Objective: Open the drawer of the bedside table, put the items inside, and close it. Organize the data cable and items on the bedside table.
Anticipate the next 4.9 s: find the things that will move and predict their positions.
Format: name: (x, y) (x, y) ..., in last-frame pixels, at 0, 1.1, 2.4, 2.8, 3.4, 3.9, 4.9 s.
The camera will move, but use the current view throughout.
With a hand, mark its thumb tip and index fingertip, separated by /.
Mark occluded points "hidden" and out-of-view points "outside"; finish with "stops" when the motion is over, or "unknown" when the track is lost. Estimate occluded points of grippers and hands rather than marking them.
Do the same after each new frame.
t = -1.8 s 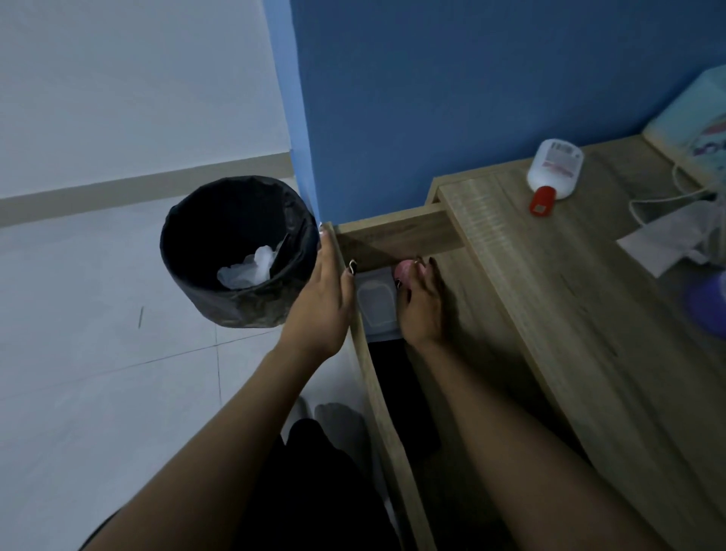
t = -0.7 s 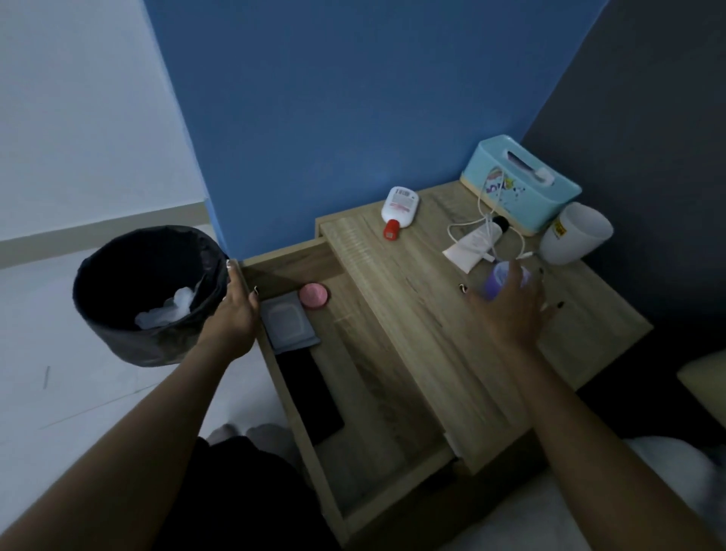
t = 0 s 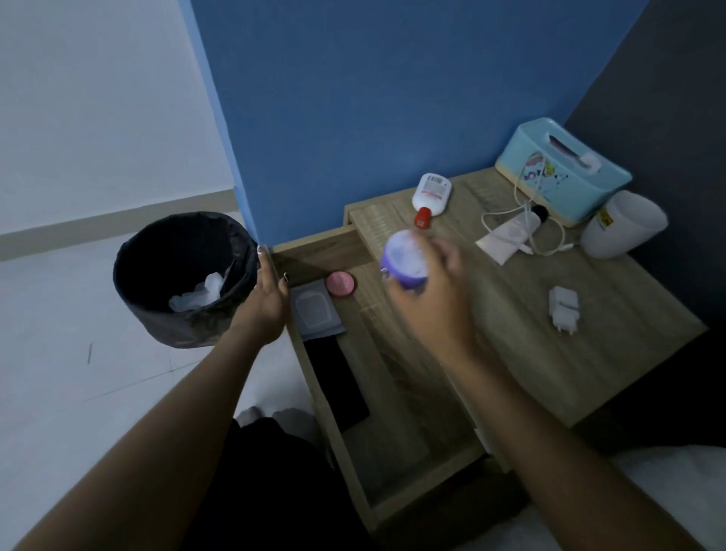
wooden drawer: (369, 375) (369, 375) (364, 369) (386, 363) (417, 363) (415, 349) hidden
purple jar with white lid: (406, 259) (355, 310) (381, 304) hidden hidden hidden hidden
white data cable: (524, 225) (524, 225) (524, 225) (524, 225) (524, 225) (524, 225) (587, 154)
left hand: (284, 277)/(261, 246) (283, 276)/(259, 244) (299, 272)/(279, 263) (344, 256)/(322, 245) (407, 235)/(364, 234) (404, 242)/(371, 230) (409, 226)/(361, 206)
right hand: (391, 278)/(413, 232) (336, 331)/(355, 286) (451, 293)/(464, 269) (452, 290)/(466, 268) (452, 290)/(466, 268) (484, 278)/(490, 258) (718, 123)/(707, 105)

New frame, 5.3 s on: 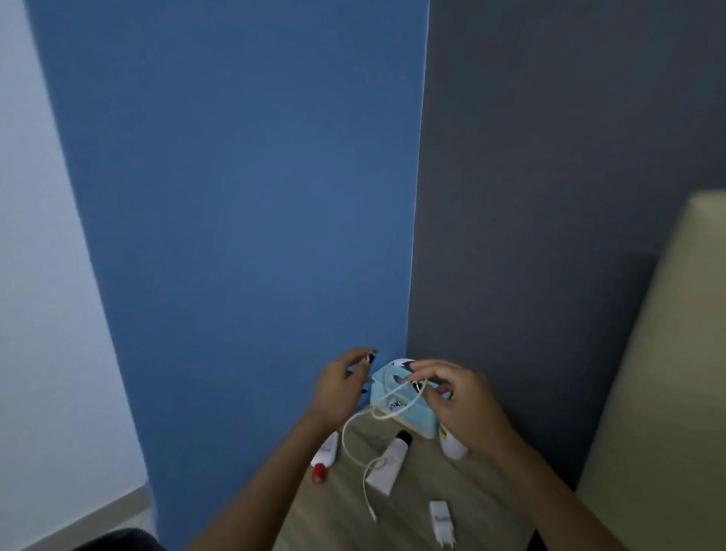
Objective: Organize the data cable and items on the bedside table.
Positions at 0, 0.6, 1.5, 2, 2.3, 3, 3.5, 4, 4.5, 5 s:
white data cable: (380, 415) (396, 391) (395, 394) (398, 400) (399, 401) (411, 426) (390, 398) (402, 348) (332, 305) (377, 318)
left hand: (367, 361)/(377, 353) (394, 368)/(396, 368) (375, 391)/(378, 385) (358, 372)/(369, 359) (357, 375)/(365, 355) (407, 321)/(426, 328) (349, 322)/(357, 300) (370, 293)/(398, 334) (333, 265)/(353, 261) (381, 294)/(376, 317)
right hand: (428, 387)/(410, 384) (435, 372)/(420, 362) (439, 383)/(419, 393) (419, 415)/(421, 403) (419, 406)/(393, 413) (394, 379)/(387, 401) (368, 378)/(365, 404) (384, 296)/(389, 319) (341, 360)/(333, 383) (410, 274)/(398, 294)

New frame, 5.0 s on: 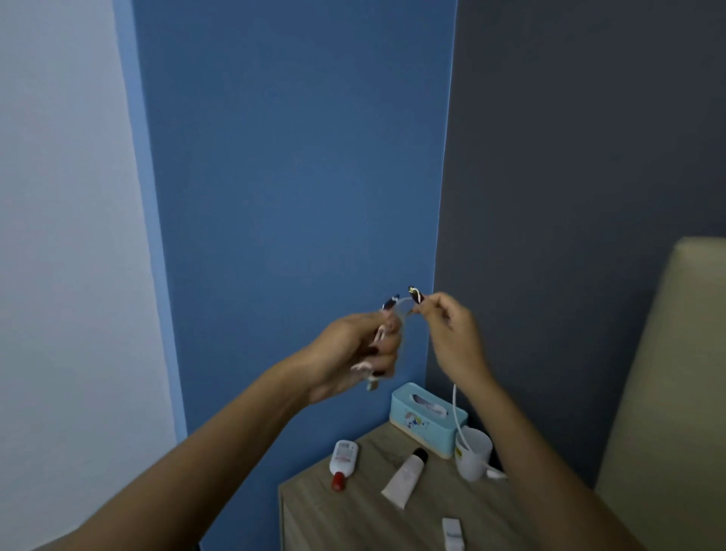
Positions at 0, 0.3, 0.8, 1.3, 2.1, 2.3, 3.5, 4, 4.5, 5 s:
white data cable: (391, 335) (358, 288) (381, 321) (349, 292) (377, 354) (380, 349) (385, 339) (374, 346) (387, 359) (458, 406)
left hand: (393, 315)/(388, 332) (370, 263)/(386, 264) (373, 308)/(357, 346) (360, 273)/(366, 294) (381, 308)/(370, 350) (381, 303)/(365, 344) (369, 310)/(369, 307) (353, 315)/(366, 307) (370, 331)/(389, 338) (403, 378)/(417, 384)
right hand: (421, 299)/(410, 315) (344, 370)/(342, 382) (424, 289)/(411, 305) (327, 377)/(320, 388) (389, 314)/(396, 319) (390, 326)/(378, 329) (389, 338)/(384, 324) (391, 351)/(385, 345) (403, 368)/(399, 363) (474, 421)/(467, 419)

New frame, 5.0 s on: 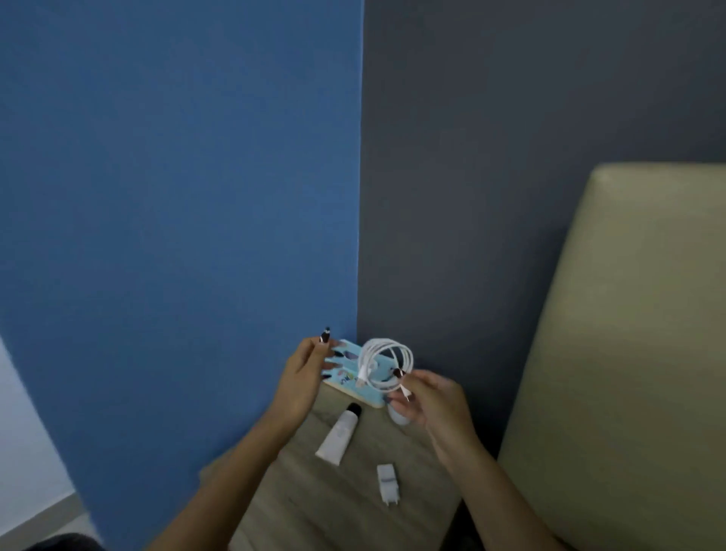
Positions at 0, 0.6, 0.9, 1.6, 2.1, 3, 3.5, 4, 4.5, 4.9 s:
white data cable: (386, 365) (434, 450) (434, 454) stops
white charger plug: (388, 484) (388, 484) (388, 484) (394, 488) (391, 475) (414, 441) stops
white bottle with red cap: (275, 433) (275, 433) (275, 433) (275, 433) (275, 433) (275, 433) (275, 433) (281, 431) (296, 447) (304, 414)
pale pink tube with black cap: (338, 435) (338, 435) (338, 435) (338, 435) (338, 435) (338, 435) (338, 435) (344, 441) (336, 433) (365, 405)
left hand: (325, 344)/(341, 348) (359, 432)/(365, 431) (367, 445)/(372, 444) (404, 504)/(400, 454) (397, 490)/(400, 445) (411, 449)/(418, 422) (391, 452)/(395, 427) (279, 421)/(284, 405) (283, 446)/(295, 422) (305, 427)/(304, 407)
right hand: (402, 378)/(395, 377) (443, 461)/(442, 458) (441, 460)/(441, 464) (415, 505)/(423, 494) (415, 506)/(424, 493) (417, 505)/(425, 488) (418, 507)/(426, 498) (353, 449)/(341, 415) (343, 430)/(336, 412) (354, 413)/(359, 398)

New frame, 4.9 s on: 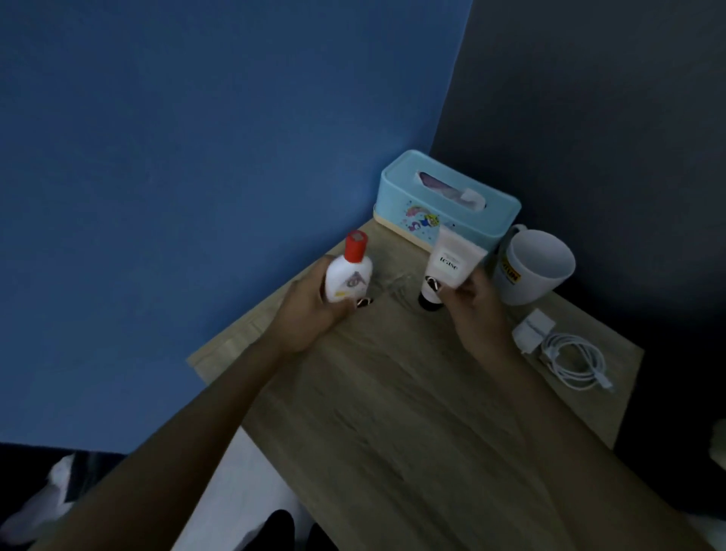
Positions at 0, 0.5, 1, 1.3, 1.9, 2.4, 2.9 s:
white bottle with red cap: (348, 274) (351, 276) (353, 265) (374, 240) (380, 229) (387, 223) (388, 227)
pale pink tube with black cap: (449, 267) (449, 268) (441, 259) (431, 234) (437, 233) (438, 230) (435, 237)
left hand: (357, 302)/(353, 269) (368, 302)/(315, 236) (371, 284)/(348, 259) (380, 266)/(373, 234) (397, 255)/(363, 218) (401, 250)/(373, 216) (404, 253)/(359, 220)
right hand: (442, 285)/(449, 258) (429, 304)/(447, 280) (427, 291)/(441, 271) (420, 266)/(433, 253) (424, 265)/(438, 251) (422, 265)/(439, 253) (416, 265)/(439, 250)

